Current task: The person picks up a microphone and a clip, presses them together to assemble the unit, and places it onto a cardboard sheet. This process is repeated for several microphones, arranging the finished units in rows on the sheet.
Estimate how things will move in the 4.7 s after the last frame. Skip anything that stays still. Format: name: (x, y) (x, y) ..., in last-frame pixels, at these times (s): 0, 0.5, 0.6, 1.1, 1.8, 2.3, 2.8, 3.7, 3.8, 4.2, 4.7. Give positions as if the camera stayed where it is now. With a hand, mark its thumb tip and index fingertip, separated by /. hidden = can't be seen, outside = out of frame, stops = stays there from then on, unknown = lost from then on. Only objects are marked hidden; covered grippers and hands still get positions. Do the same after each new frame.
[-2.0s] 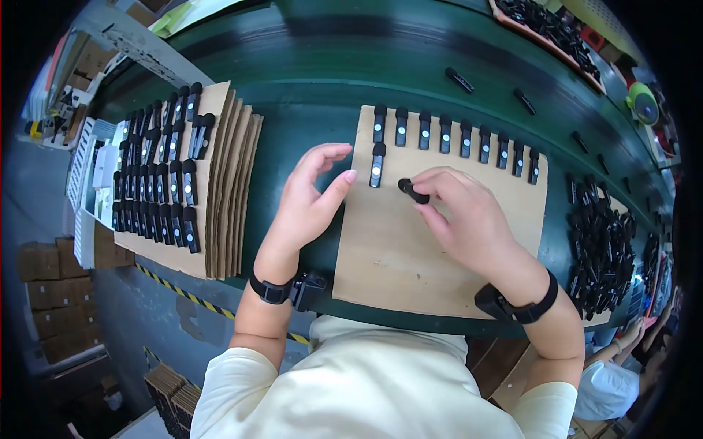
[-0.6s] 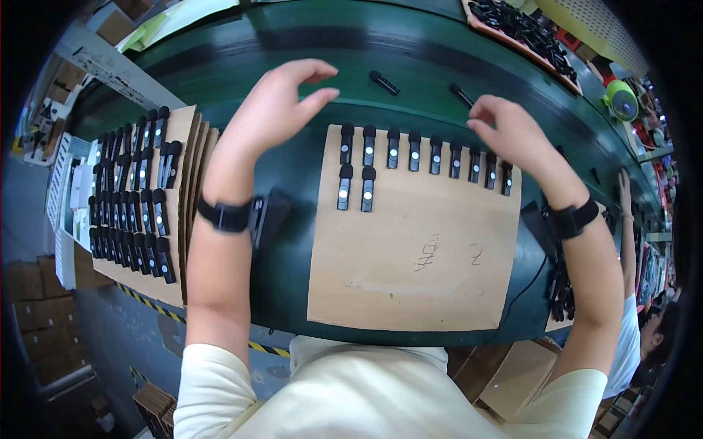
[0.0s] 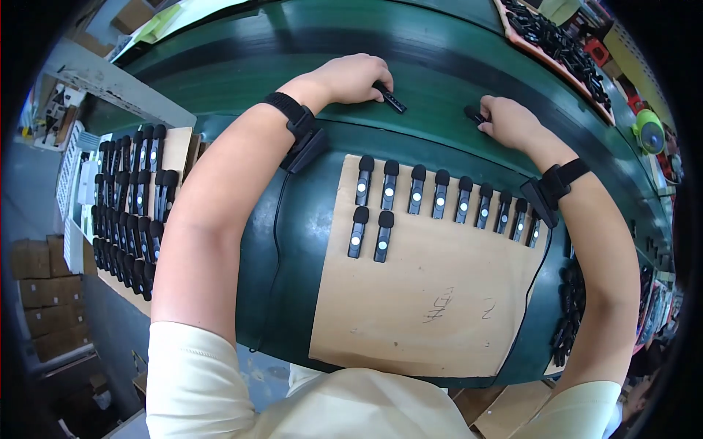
black clip-on microphone: (390, 99) (380, 144) (383, 229) (384, 361) (393, 360) (407, 358) (418, 358) (416, 252) (415, 241) (410, 239) (412, 232)
black clip-on microphone: (476, 115) (519, 285) (505, 336) (462, 391) (466, 381) (470, 387) (451, 376) (448, 268) (442, 262) (432, 252) (432, 241)
left hand: (380, 96)/(390, 84) (374, 153)/(382, 129) (372, 233)/(382, 203) (376, 362)/(384, 344) (383, 361)/(392, 346) (392, 356)/(413, 342) (401, 356)/(418, 346) (407, 270)/(417, 260) (402, 273)/(416, 262) (395, 276)/(400, 267) (401, 263)/(408, 255)
right hand: (484, 128)/(487, 116) (512, 263)/(511, 236) (498, 316)/(503, 288) (443, 363)/(461, 348) (443, 364)/(459, 352) (456, 369)/(475, 354) (445, 355)/(459, 345) (451, 272)/(458, 266) (444, 270)/(449, 266) (433, 275)/(434, 267) (434, 268)/(434, 256)

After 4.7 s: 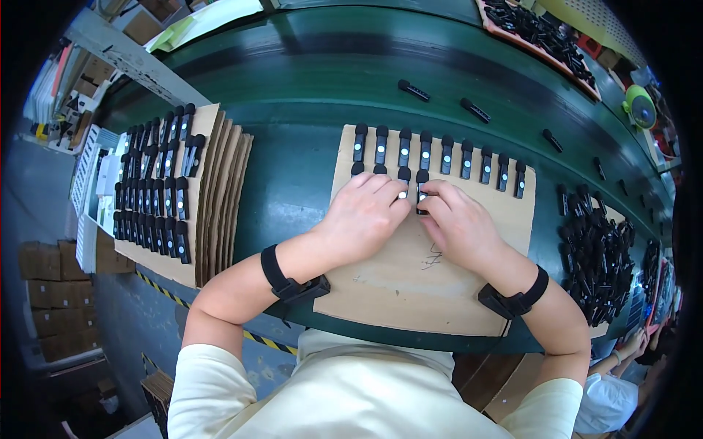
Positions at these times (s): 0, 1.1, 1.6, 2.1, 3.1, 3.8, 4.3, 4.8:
black clip-on microphone: (414, 90) (377, 85) (367, 174) (388, 278) (392, 284) (421, 284) (436, 269) (449, 194)
black clip-on microphone: (475, 110) (447, 101) (477, 224) (463, 288) (461, 291) (458, 284) (461, 282) (469, 208)
left hand: (396, 215)/(401, 206) (368, 86)/(372, 76) (355, 180)/(362, 161) (381, 292)/(385, 263) (388, 296)/(390, 271) (407, 287)/(417, 270) (427, 277)/(445, 258) (442, 231)/(451, 221)
right hand: (428, 222)/(426, 207) (456, 110)/(459, 99) (475, 242)/(471, 217) (446, 300)/(458, 275) (443, 301)/(453, 281) (453, 298)/(458, 275) (457, 292)/(466, 267) (473, 230)/(477, 221)

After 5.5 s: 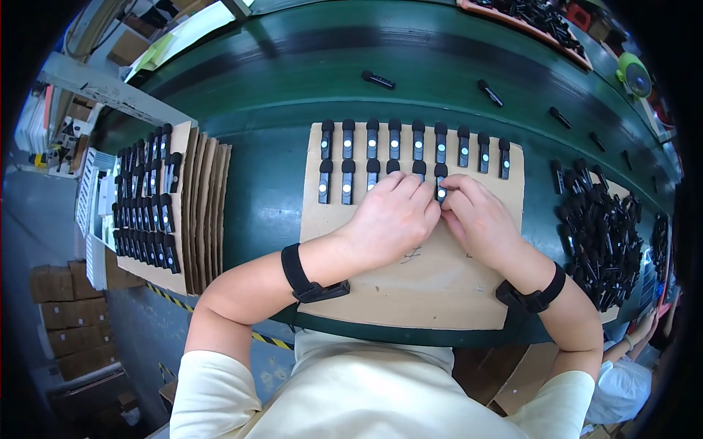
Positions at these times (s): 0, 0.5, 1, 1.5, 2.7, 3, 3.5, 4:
black clip-on microphone: (379, 80) (363, 83) (352, 84) (313, 102) (361, 274) (361, 275) (366, 278) (376, 270)
black clip-on microphone: (490, 93) (490, 93) (460, 79) (484, 182) (432, 282) (434, 281) (436, 283) (443, 284)
left hand: (418, 218)/(420, 210) (365, 111)/(362, 100) (339, 89)/(342, 81) (291, 100)/(303, 92) (362, 287)/(363, 262) (361, 290)/(360, 264) (365, 290)/(368, 264) (371, 278)/(381, 257)
right hand: (448, 214)/(450, 205) (484, 130)/(477, 109) (479, 98)/(474, 93) (500, 207)/(501, 187) (427, 291)/(437, 265) (423, 290)/(435, 266) (427, 291)/(435, 267) (447, 289)/(457, 265)

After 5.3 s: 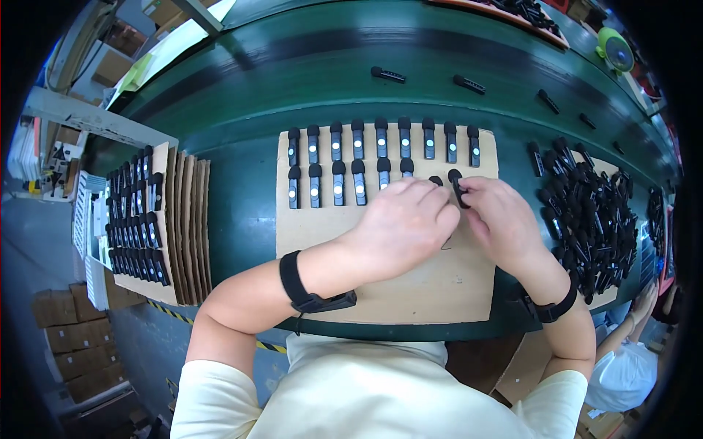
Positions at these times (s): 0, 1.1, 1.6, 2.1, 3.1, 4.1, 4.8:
black clip-on microphone: (388, 75) hidden (340, 80) (334, 113) (334, 281) (342, 277) (372, 284)
black clip-on microphone: (469, 85) (469, 85) (413, 71) (445, 131) (400, 290) (408, 282) (386, 283)
left hand: (436, 225)/(441, 214) (374, 107)/(375, 102) (326, 77)/(335, 75) (328, 124)/(339, 118) (350, 284)/(352, 258) (355, 285)/(357, 262) (373, 284)/(376, 268)
right hand: (472, 213)/(472, 200) (471, 130)/(462, 113) (444, 92)/(434, 86) (477, 159)/(469, 138) (417, 290)/(424, 266) (418, 292)/(423, 275) (402, 284)/(397, 264)

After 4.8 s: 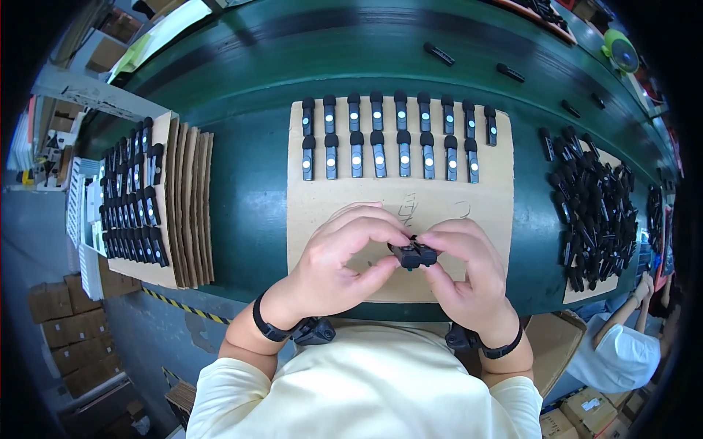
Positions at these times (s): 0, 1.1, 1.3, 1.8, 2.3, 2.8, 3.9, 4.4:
black clip-on microphone: (404, 256) (311, 215) (306, 206) (307, 202) (300, 197) stops
black clip-on microphone: (424, 252) (490, 166) stops
black clip-on microphone: (439, 54) (439, 54) (439, 54) (439, 54) (439, 54) (439, 54) (291, 232) (346, 262)
black clip-on microphone: (510, 72) (510, 72) (510, 72) (510, 72) (510, 72) (420, 47) (423, 250) (403, 264)
left hand: (395, 259)/(401, 241) (307, 238)/(302, 233) (304, 232)/(300, 229) (307, 236)/(308, 230) (265, 123)/(261, 113) (313, 54)/(322, 41) (300, 243)/(293, 215) (346, 278)/(344, 252)
right hand: (424, 259)/(424, 237) (498, 196)/(497, 182) (505, 200)/(502, 185) (512, 207)/(506, 191) (534, 125)/(529, 107) (461, 59)/(452, 51) (440, 267)/(449, 239) (410, 272)/(419, 247)

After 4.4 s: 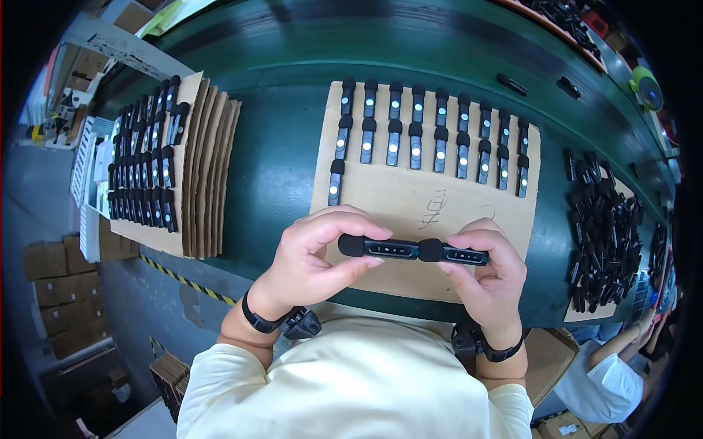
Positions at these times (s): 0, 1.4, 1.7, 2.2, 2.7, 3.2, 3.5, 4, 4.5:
black clip-on microphone: (378, 248) (397, 245) (376, 221) (369, 189) (365, 183) (361, 188) stops
black clip-on microphone: (453, 254) (412, 240) (395, 219) (385, 200) (387, 187) stops
black clip-on microphone: (512, 85) (512, 85) (512, 85) (512, 85) (512, 85) (512, 85) (512, 85) (374, 20) (378, 167)
black clip-on microphone: (568, 87) (568, 87) (568, 87) (568, 87) (568, 87) (568, 87) (568, 87) (504, 39) (521, 211)
left hand: (374, 264)/(377, 237) (383, 248)/(395, 228) (367, 231)/(377, 210) (360, 232)/(369, 220) (360, 223)/(368, 210) (311, 70)/(308, 55) (363, 41)/(365, 32) (370, 50)/(372, 44) (367, 174)/(370, 146)
right hand: (438, 266)/(452, 243) (418, 250)/(417, 231) (409, 235)/(410, 214) (399, 236)/(393, 223) (402, 229)/(396, 209) (548, 124)/(546, 108) (521, 65)/(518, 55) (519, 64)/(519, 55) (513, 232)/(522, 207)

